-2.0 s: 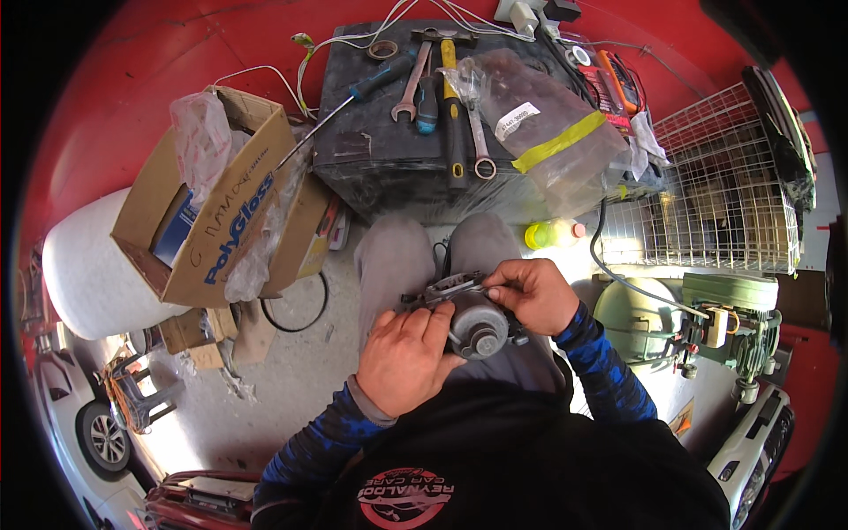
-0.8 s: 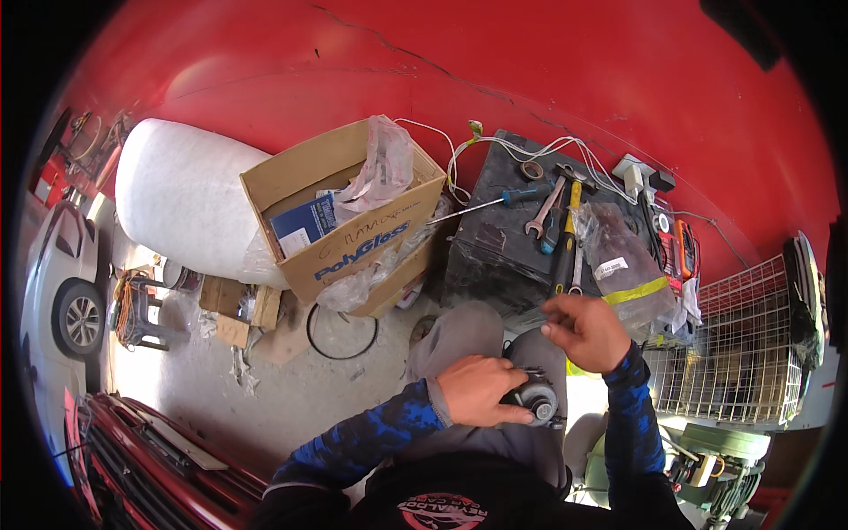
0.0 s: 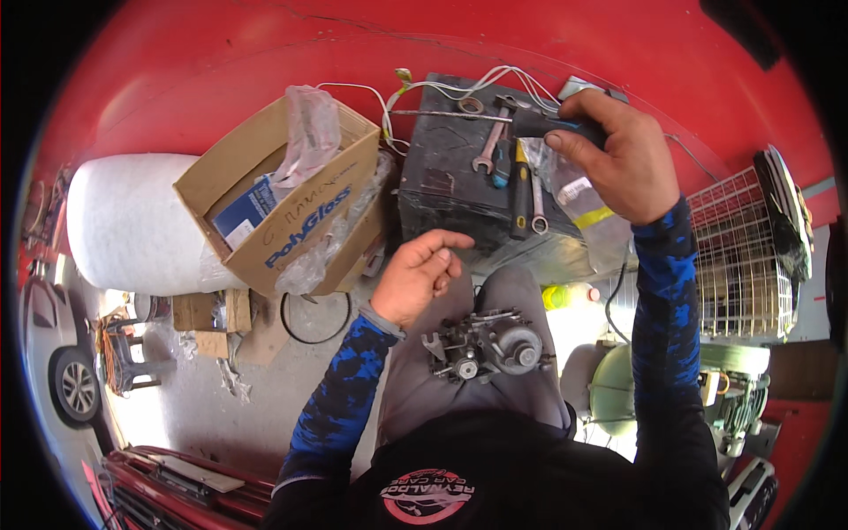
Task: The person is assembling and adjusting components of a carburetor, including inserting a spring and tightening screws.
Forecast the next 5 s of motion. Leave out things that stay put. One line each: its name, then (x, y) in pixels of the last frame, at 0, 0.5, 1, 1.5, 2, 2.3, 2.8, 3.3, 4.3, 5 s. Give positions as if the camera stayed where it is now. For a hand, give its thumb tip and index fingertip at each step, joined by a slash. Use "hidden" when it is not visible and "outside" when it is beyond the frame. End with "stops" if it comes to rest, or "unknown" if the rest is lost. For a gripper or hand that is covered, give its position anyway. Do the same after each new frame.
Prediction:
long screwdriver with blue and black handle: (517, 122) (643, 295) (648, 306) (642, 307) (625, 296) (619, 280) (610, 256) (601, 275) (626, 272) (616, 316)
left hand: (454, 254)/(473, 245) (552, 310)/(565, 299) (553, 326)/(560, 319) (547, 325)/(554, 319) (527, 330)/(530, 320) (519, 335)/(520, 325) (516, 335)/(517, 326) (517, 328)/(518, 319) (528, 327)/(529, 319) (548, 323)/(548, 309)
right hand: (560, 144)/(567, 114) (645, 296)/(671, 237) (640, 304)/(666, 252) (634, 305)/(657, 253) (619, 331)/(631, 283) (601, 349)/(622, 291) (603, 343)/(621, 302) (582, 334)/(620, 280) (592, 319)/(634, 268) (616, 322)/(648, 246)

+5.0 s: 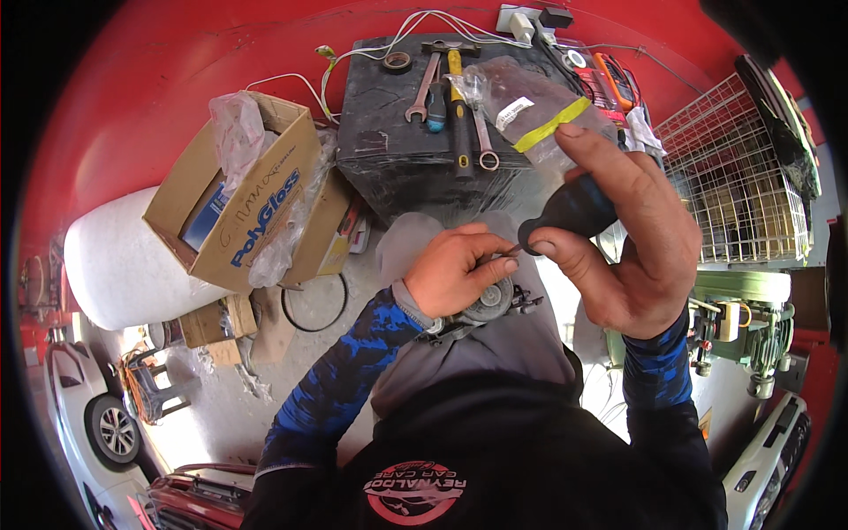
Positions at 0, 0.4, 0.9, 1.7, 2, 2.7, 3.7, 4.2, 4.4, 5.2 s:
grey metal carburetor: (485, 305) (485, 305) (485, 305) (485, 305) (485, 305) (485, 305) (445, 309) (458, 324) (453, 312) (464, 335)
long screwdriver with blue and black handle: (537, 236) (538, 233) (592, 166) (581, 156) (581, 162) (584, 155) (444, 314) (435, 291) (430, 320) (464, 285)
left hand: (510, 264)/(510, 248) (460, 222)/(479, 213) (432, 220)/(440, 199) (424, 218)/(434, 200) (436, 231)/(436, 203) (452, 236)/(449, 227) (453, 335)/(440, 297) (455, 332)/(464, 282) (445, 321)/(455, 280) (471, 327)/(461, 255)
right hand: (556, 245)/(568, 133) (548, 225)/(598, 131) (691, 143)/(730, 85) (657, 111)/(660, 85) (643, 109)/(648, 94) (656, 113)/(653, 80) (435, 362)/(399, 271) (434, 352)/(378, 264) (420, 366)/(357, 262) (458, 340)/(427, 231)

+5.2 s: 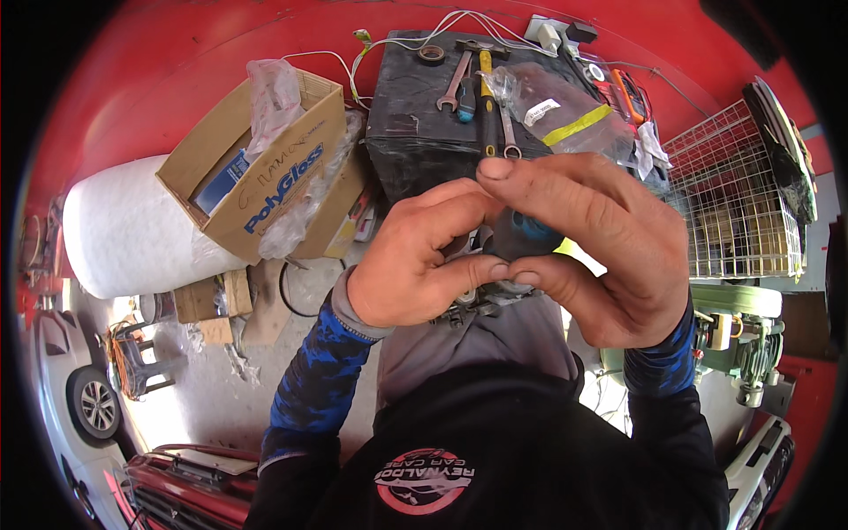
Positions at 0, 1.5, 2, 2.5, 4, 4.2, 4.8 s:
long screwdriver with blue and black handle: (510, 241) (541, 257) (530, 247) (539, 223) (626, 160) (630, 163) (663, 205)
left hand: (502, 293)/(501, 222) (528, 277)/(525, 193) (514, 270)/(524, 202) (433, 225)/(448, 186) (478, 233)/(478, 186) (485, 236)/(486, 191) (507, 264)/(517, 211)
right hand: (509, 286)/(504, 173) (537, 304)/(548, 211) (532, 271)/(533, 186) (530, 261)/(525, 154) (709, 140)/(708, 96) (707, 139)/(706, 99) (737, 193)/(741, 140)

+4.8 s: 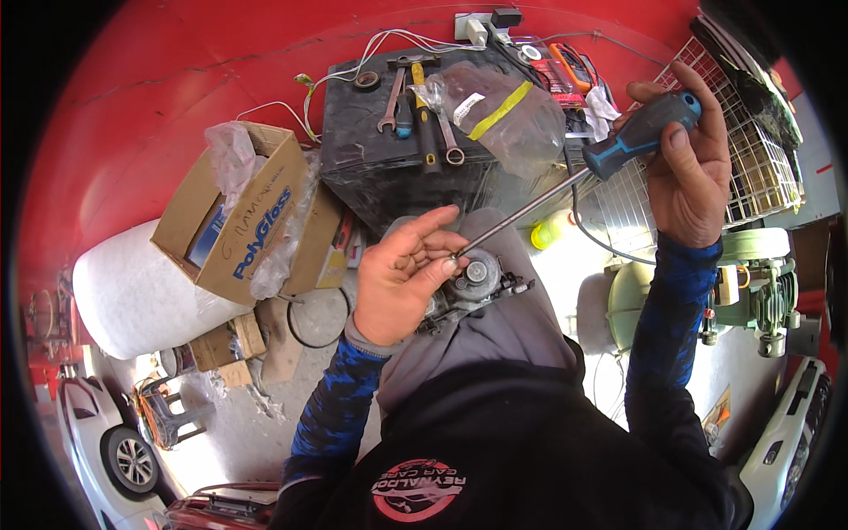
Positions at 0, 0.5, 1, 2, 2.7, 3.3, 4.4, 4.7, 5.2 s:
long screwdriver with blue and black handle: (595, 164) (619, 200) (620, 289) (585, 327) (588, 350) (564, 320) (548, 283) (542, 271) (527, 245)
left hand: (452, 265)/(452, 212) (445, 267)/(438, 214) (486, 328)/(485, 311) (493, 359)/(478, 292) (499, 367)/(483, 298) (499, 362)/(497, 311) (529, 325)/(530, 188) (535, 325)/(544, 186) (524, 319)/(539, 197)
right hand: (672, 123)/(667, 65) (697, 181)/(702, 121) (681, 301)/(714, 222) (636, 389)/(647, 380) (633, 425)/(642, 418) (600, 389)/(605, 364) (564, 353)/(562, 306) (553, 346)/(555, 291) (552, 305)/(550, 263)

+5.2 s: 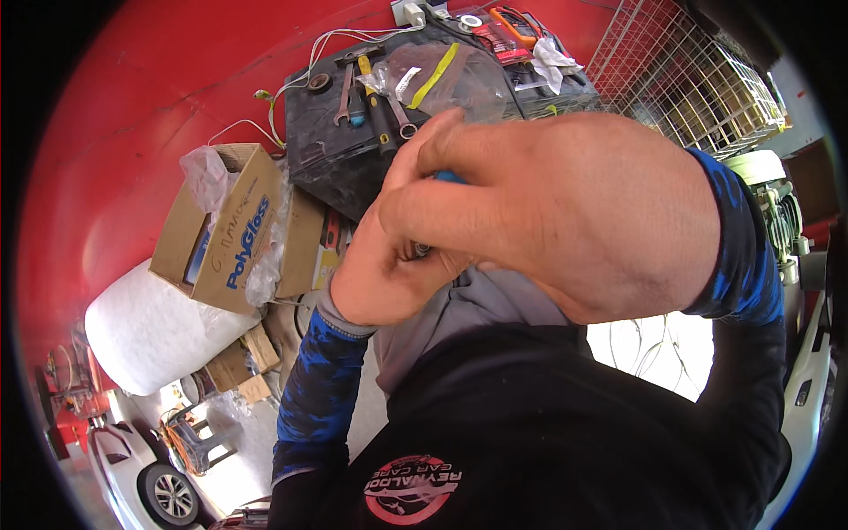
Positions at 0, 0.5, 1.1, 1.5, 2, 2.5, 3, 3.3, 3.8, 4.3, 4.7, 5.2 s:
grey metal carburetor: (421, 252) (421, 252) (421, 252) (421, 252) (435, 256) (443, 232) (445, 236) (446, 232) (437, 235) (435, 238) (436, 237) hidden
long screwdriver with blue and black handle: (448, 179) (452, 167) (469, 193) (482, 215) (499, 242) (452, 227) (463, 246) (465, 227) (531, 146) (453, 170) (467, 158) (477, 167)
left hand: (479, 262)/(453, 132) (478, 254)/(442, 124) (481, 246)/(461, 136) (479, 253)/(463, 128) (442, 307)/(452, 210) (429, 280)/(465, 210) (436, 294)/(427, 218) (436, 289)/(427, 216) (435, 287)/(421, 214) (440, 284)/(428, 216) (441, 284)/(428, 216) unknown
right hand: (483, 231)/(460, 184) (454, 247)/(451, 179) (489, 247)/(458, 196) (495, 242)/(477, 192) (486, 321)/(485, 291) (452, 307)/(478, 289) (447, 313)/(506, 286) (452, 276)/(477, 276) (616, 161)/(616, 165) (508, 173)/(523, 176) (525, 123)/(540, 143) (544, 134)/(557, 155)

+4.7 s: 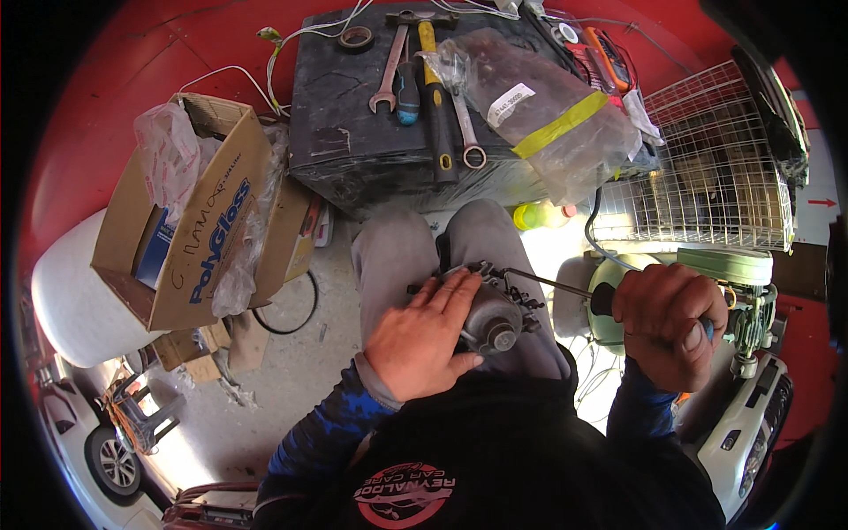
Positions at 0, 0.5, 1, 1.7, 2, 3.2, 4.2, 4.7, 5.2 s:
grey metal carburetor: (486, 313) hidden hidden (489, 315) (490, 315) (490, 315) (445, 322) stops
long screwdriver with blue and black handle: (602, 299) (612, 321) (617, 308) (624, 304) (626, 303) (630, 293) (595, 354) (599, 352) (607, 342)
right hand: (698, 344)/(681, 334) (709, 378)/(691, 363) (727, 331)/(699, 336) (734, 314)/(705, 322) (734, 308)/(706, 318) (733, 284)/(706, 296) (587, 452)/(719, 374) (626, 459)/(708, 360) (640, 454)/(724, 350)

